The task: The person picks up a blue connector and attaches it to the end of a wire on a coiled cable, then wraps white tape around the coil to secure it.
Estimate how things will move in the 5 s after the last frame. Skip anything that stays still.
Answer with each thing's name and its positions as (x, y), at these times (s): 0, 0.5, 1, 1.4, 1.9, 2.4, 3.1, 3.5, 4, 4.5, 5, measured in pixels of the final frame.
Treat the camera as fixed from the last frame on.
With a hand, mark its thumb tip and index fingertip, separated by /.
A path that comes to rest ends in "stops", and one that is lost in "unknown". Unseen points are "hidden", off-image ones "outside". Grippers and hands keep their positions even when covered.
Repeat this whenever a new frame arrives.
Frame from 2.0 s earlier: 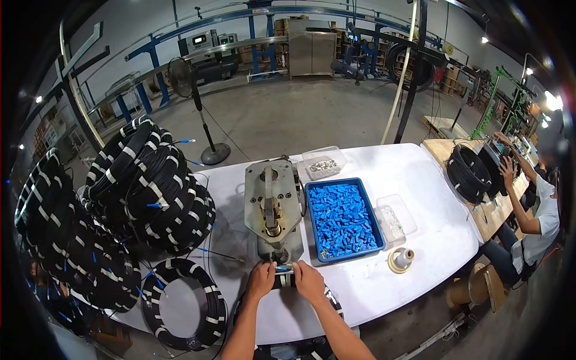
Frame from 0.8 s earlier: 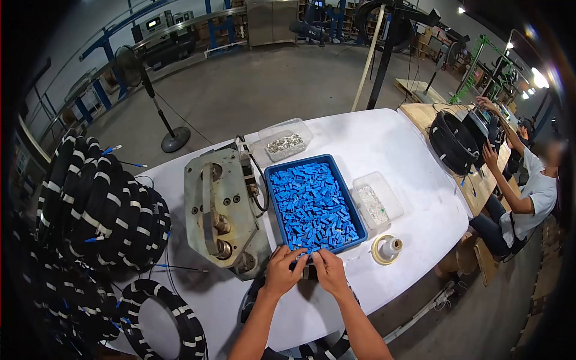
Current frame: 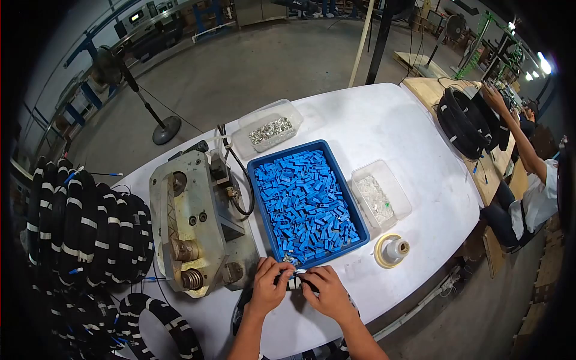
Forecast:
blue connector: hidden hidden hidden (311, 255) (295, 263) (289, 270) (284, 272) (282, 271) (283, 265) (284, 269) (287, 269)
left hand: (290, 270)/(290, 268) (287, 264)/(286, 264) (286, 261)/(284, 261) (284, 258)/(283, 258) (278, 265)/(279, 262) (279, 268)/(278, 266) stops
right hand: (305, 285)/(303, 276) (306, 286)/(301, 278) (299, 249)/(305, 237) (303, 253)/(302, 245) (295, 267)/(297, 256) (288, 274)/(287, 265) (284, 276)/(294, 261) (284, 274)/(296, 257) (282, 273)/(288, 255) (284, 271)/(284, 263) (286, 273)/(299, 245)

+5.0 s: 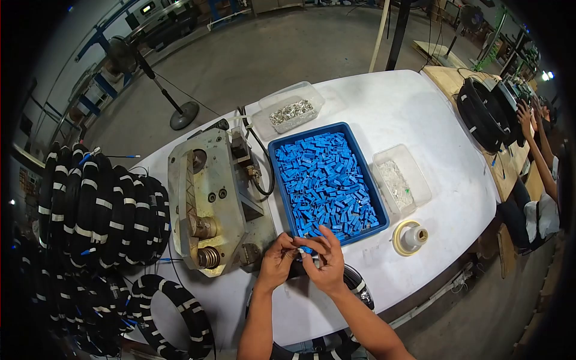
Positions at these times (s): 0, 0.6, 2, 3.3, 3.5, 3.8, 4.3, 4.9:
black cable coil with white tape bands: (310, 310) (309, 312) (310, 311) (335, 311) (347, 308) (366, 295) (371, 291) (381, 279)
blue connector: (306, 250) (312, 245) (312, 246) (347, 251) (366, 244) (388, 231) (393, 227) (397, 225)
left hand: (297, 248)/(294, 251) (298, 246)/(298, 247) (296, 246)/(295, 246) (340, 256)/(338, 256) (360, 248)/(357, 249) (381, 236)/(379, 236) (380, 232)/(381, 230) (397, 215)/(400, 208)
right hand: (304, 255)/(319, 226) (310, 252)/(333, 225) (303, 249)/(319, 230) (344, 257)/(354, 250) (361, 249)/(372, 243) (385, 235)/(394, 230) (391, 229)/(401, 222) (398, 226)/(405, 221)

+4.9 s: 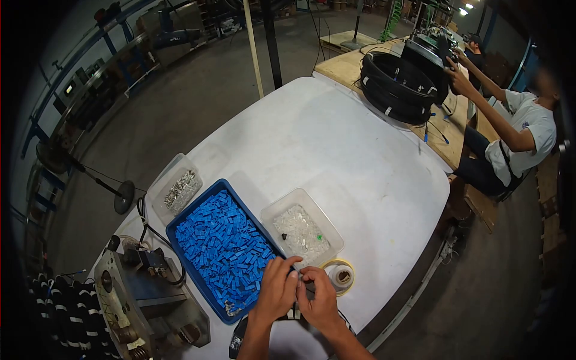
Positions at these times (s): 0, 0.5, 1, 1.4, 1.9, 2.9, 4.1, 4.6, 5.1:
black cable coil with white tape bands: (292, 344) (293, 342) (290, 355) (290, 359) outside (298, 346) (298, 335) stops
blue connector: (299, 282) (300, 283) (292, 286) (289, 290) (311, 289) (311, 289) (311, 289) (311, 289) hidden
left hand: (293, 273)/(297, 262) (283, 299)/(280, 294) (259, 312)/(254, 310) (256, 318)/(253, 317) (297, 325)/(296, 314) (306, 276)/(306, 268) (304, 270)/(306, 266) (305, 268)/(306, 262) (305, 267)/(305, 261)
right hand: (299, 283)/(305, 277) (312, 288)/(315, 283) (294, 301)/(298, 285) (295, 301)/(296, 291) (304, 322)/(306, 319) (302, 272)/(312, 265) (308, 287)/(310, 283) (321, 267)/(319, 262) (314, 264)/(311, 258)

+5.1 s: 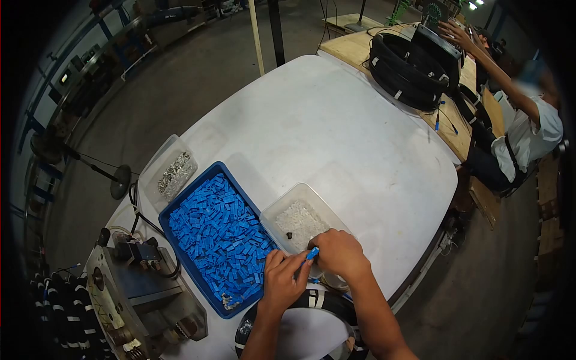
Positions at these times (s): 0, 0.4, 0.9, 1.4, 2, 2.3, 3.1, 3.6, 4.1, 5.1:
blue connector: (312, 254) (311, 255) (308, 252) (296, 254) (294, 264) stops
left hand: (309, 261)/(309, 254) (307, 261)/(308, 252) (305, 260)/(304, 249) (295, 261)/(296, 251) (292, 267)/(292, 258) stops
right hand: (317, 256)/(314, 249) (315, 256)/(314, 250) (318, 243)/(312, 235) (315, 244)/(311, 234) (306, 259)/(300, 251) (307, 259)/(300, 251) (305, 257)/(300, 251) (304, 261)/(299, 246) (300, 263)/(299, 246) (299, 264)/(298, 251)

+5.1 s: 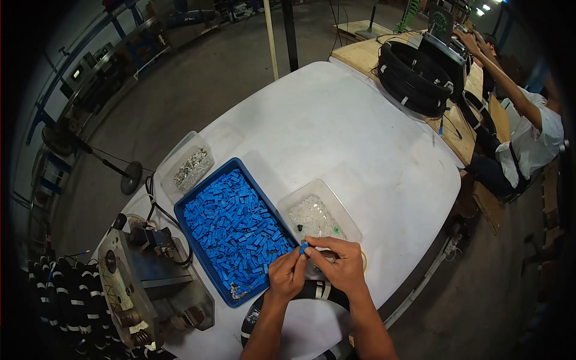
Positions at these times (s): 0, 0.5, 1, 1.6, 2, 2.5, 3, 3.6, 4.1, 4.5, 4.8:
black cable coil with white tape bands: (304, 327) (303, 336) (301, 343) outside outside stops
blue connector: (304, 247) (311, 258) (320, 280) (265, 319) (220, 334) (227, 332) (223, 336) (225, 331) (224, 335) stops
left hand: (303, 254)/(303, 244) (308, 268)/(305, 256) (281, 311)/(275, 304) (243, 350)/(235, 345) outside/(204, 356) (223, 345)/(219, 339) stops
right hand: (309, 251)/(308, 238) (314, 264)/(316, 250) (322, 285)/(328, 277) (267, 320)/(271, 314) (221, 338)/(223, 331) (228, 332)/(230, 324) (225, 334)/(227, 326) (224, 334)/(223, 326) (223, 337)/(221, 327) (222, 336)/(221, 333) (222, 335)/(222, 334)

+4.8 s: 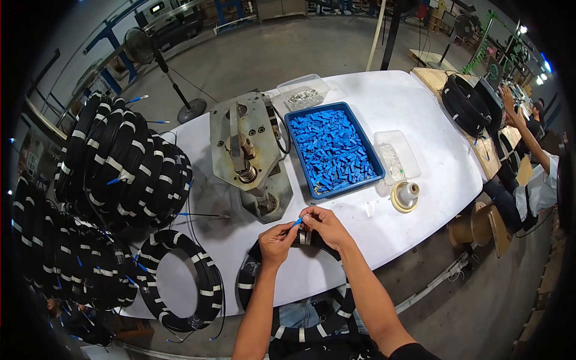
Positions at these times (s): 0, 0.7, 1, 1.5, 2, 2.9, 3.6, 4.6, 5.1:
blue connector: hidden hidden (314, 208) (293, 195) (282, 218) (289, 215) stops
blue connector: (298, 221) (309, 213) (282, 204) stops
left hand: (294, 227)/(294, 224) (297, 223)/(296, 218) (302, 235)/(299, 225) (286, 232)/(278, 224) (280, 222)/(277, 210) (281, 214)/(286, 212) stops
right hand: (302, 217)/(300, 217) (307, 216)/(309, 207) (314, 247)/(338, 222) (313, 219)/(314, 201) (306, 222)/(305, 217) (297, 220)/(297, 215) stops

